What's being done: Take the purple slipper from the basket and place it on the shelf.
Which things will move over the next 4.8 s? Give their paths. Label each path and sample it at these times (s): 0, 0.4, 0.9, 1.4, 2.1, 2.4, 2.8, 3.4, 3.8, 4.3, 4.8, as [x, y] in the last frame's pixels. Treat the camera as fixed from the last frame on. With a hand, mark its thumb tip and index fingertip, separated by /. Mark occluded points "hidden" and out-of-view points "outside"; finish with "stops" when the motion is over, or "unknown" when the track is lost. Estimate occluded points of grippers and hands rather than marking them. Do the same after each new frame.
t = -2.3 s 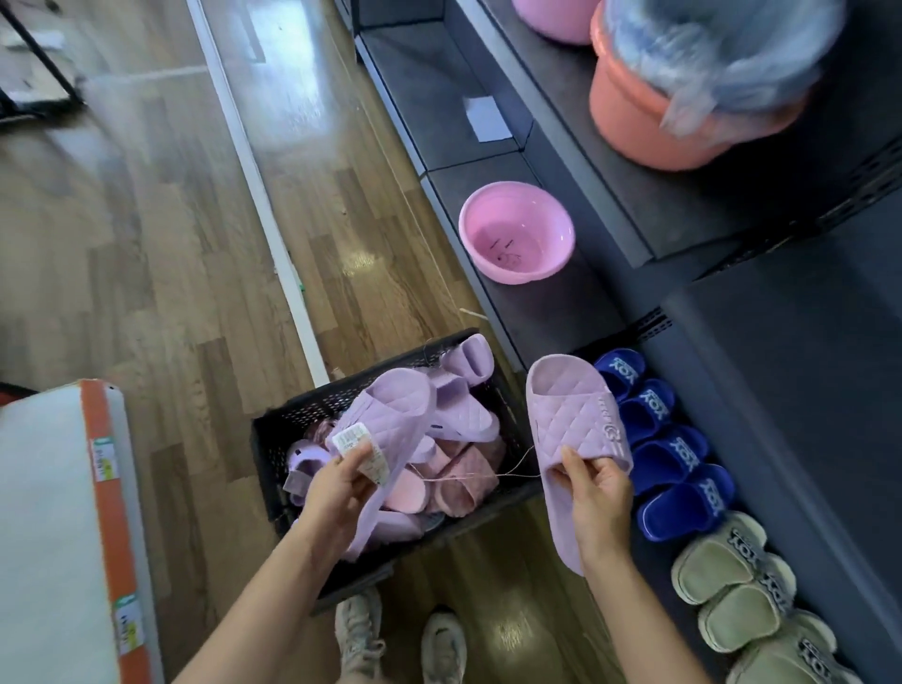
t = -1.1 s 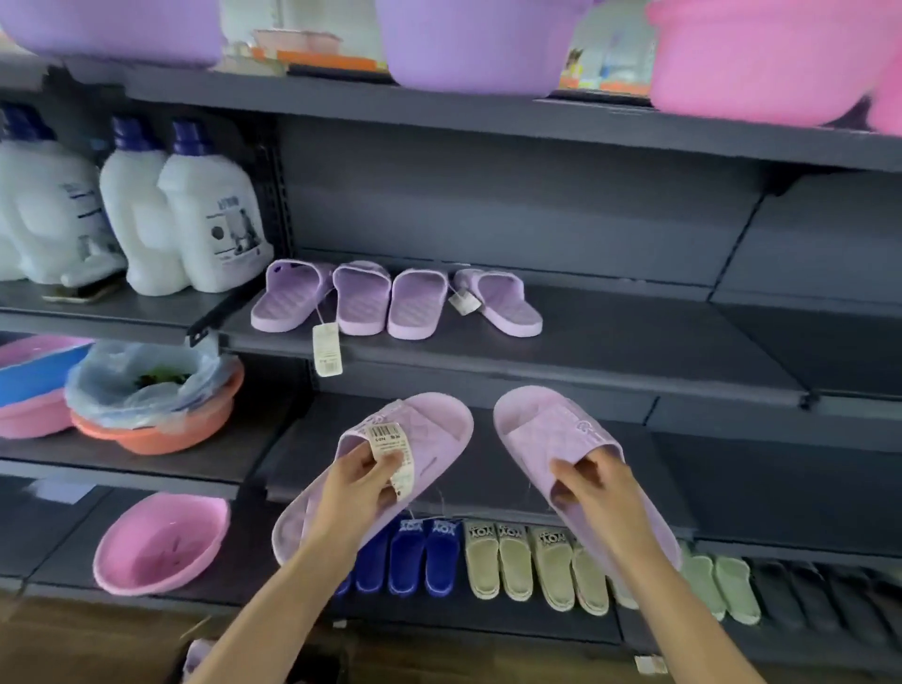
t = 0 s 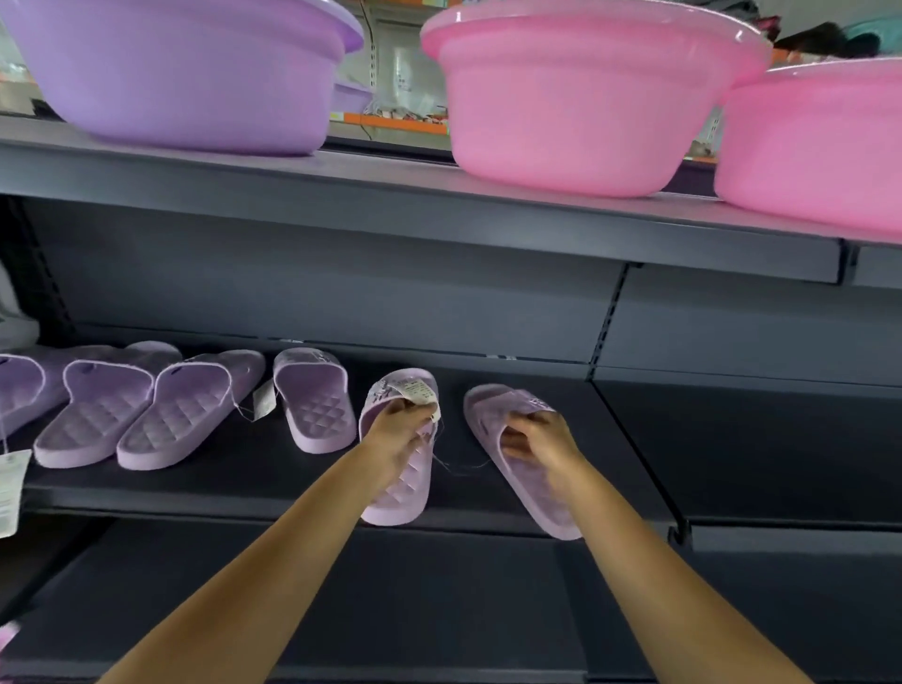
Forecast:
purple quilted slipper: [400, 444] [395, 418] stops
purple quilted slipper: [519, 451] [483, 431] [479, 426] [476, 414] stops
left hand: [436, 409]/[436, 408] [431, 390]/[432, 392] [417, 424]/[418, 399] [271, 571]/[268, 515] outside unknown
right hand: [507, 421]/[500, 416] [465, 390]/[458, 393] [460, 418]/[451, 414] [387, 529]/[387, 489] outside outside outside outside outside outside outside

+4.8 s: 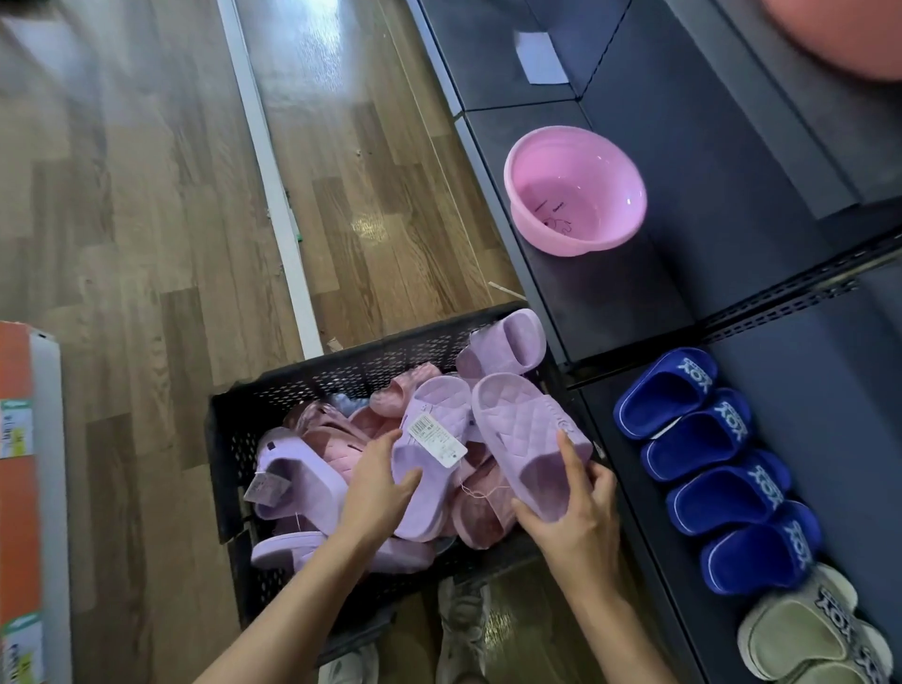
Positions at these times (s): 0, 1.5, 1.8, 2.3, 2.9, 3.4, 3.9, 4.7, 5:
purple quilted slipper: [430, 454] [404, 456] [400, 501] hidden hidden hidden hidden hidden hidden
purple quilted slipper: [530, 440] [596, 419] [793, 464] hidden hidden hidden hidden hidden hidden
left hand: [417, 466]/[400, 424] [482, 430]/[400, 325] [693, 538]/[444, 173] unknown
right hand: [506, 511]/[554, 432] [575, 514]/[670, 403] outside unknown

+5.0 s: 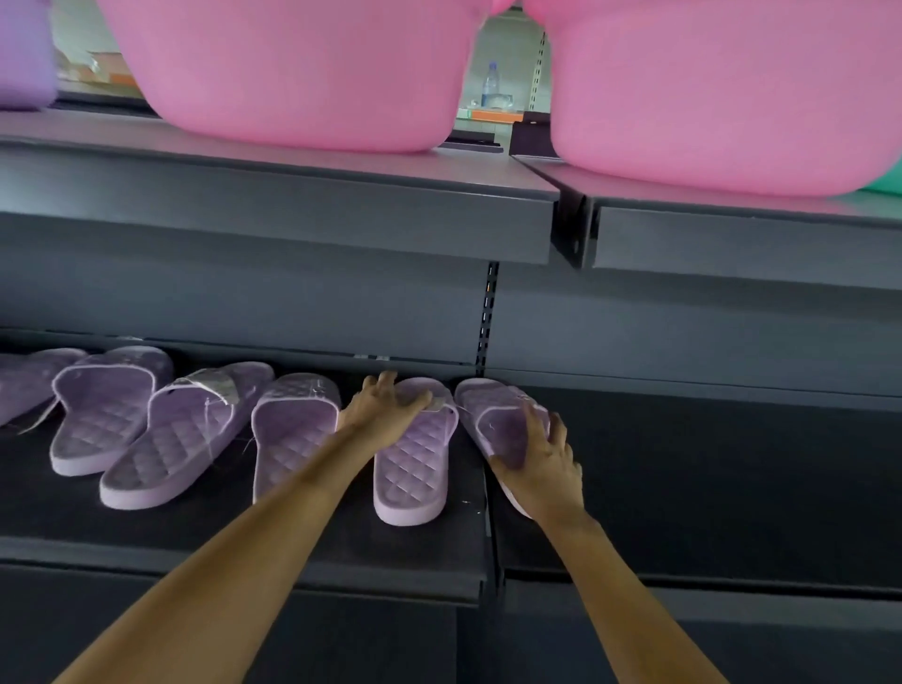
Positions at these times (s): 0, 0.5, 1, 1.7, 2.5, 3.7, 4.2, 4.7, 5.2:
purple quilted slipper: [414, 451] [414, 432] stops
purple quilted slipper: [505, 430] [503, 449] stops
left hand: [431, 391]/[395, 373] [338, 459]/[322, 408] outside unknown
right hand: [489, 453]/[529, 396] [450, 506]/[486, 431] outside outside outside outside outside outside outside

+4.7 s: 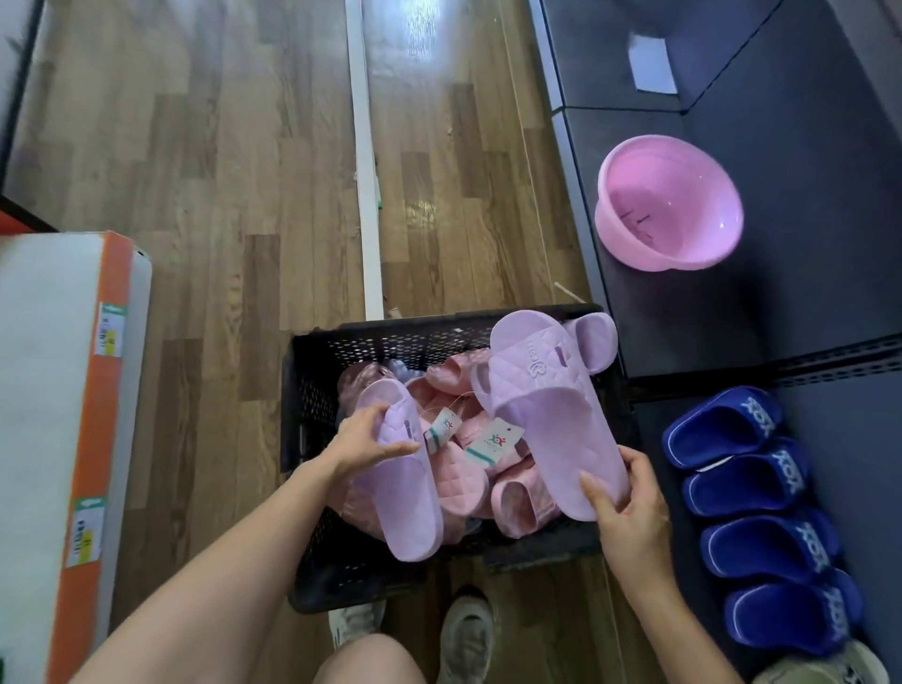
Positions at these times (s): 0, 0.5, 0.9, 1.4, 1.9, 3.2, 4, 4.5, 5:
purple quilted slipper: [399, 468] [376, 433] [412, 400] hidden hidden hidden hidden hidden hidden
purple quilted slipper: [555, 412] [565, 407] [846, 381] hidden hidden hidden hidden hidden hidden
left hand: [417, 446]/[388, 409] [389, 425]/[386, 423] [441, 400]/[457, 356] unknown
right hand: [580, 473]/[598, 452] [587, 478]/[608, 452] [850, 524]/[878, 472] unknown

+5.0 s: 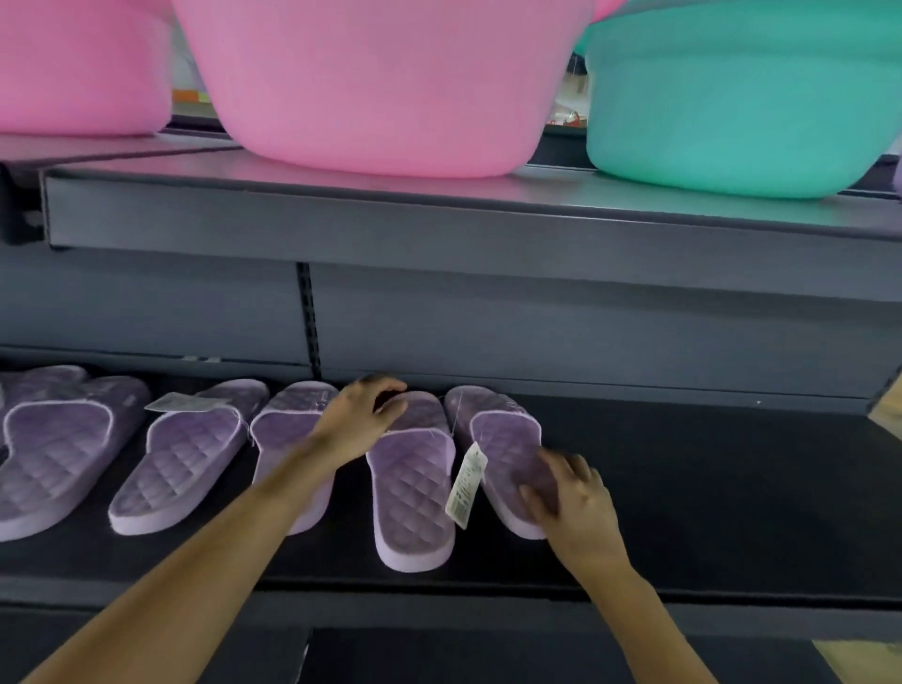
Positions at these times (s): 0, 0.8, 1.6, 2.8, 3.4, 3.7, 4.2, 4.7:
left hand: [403, 399]/[404, 385] outside unknown
right hand: [521, 489]/[535, 454] [151, 624]/[174, 540] outside outside outside outside outside outside

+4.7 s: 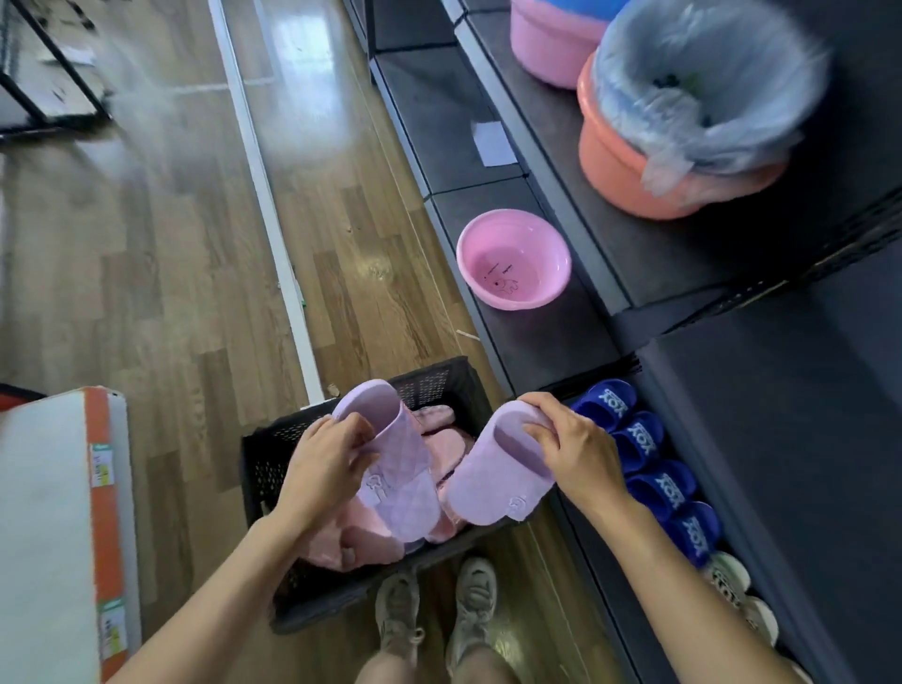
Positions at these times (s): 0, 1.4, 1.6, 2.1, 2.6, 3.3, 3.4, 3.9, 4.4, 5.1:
purple quilted slipper: [389, 458] outside hidden hidden hidden hidden hidden hidden hidden hidden

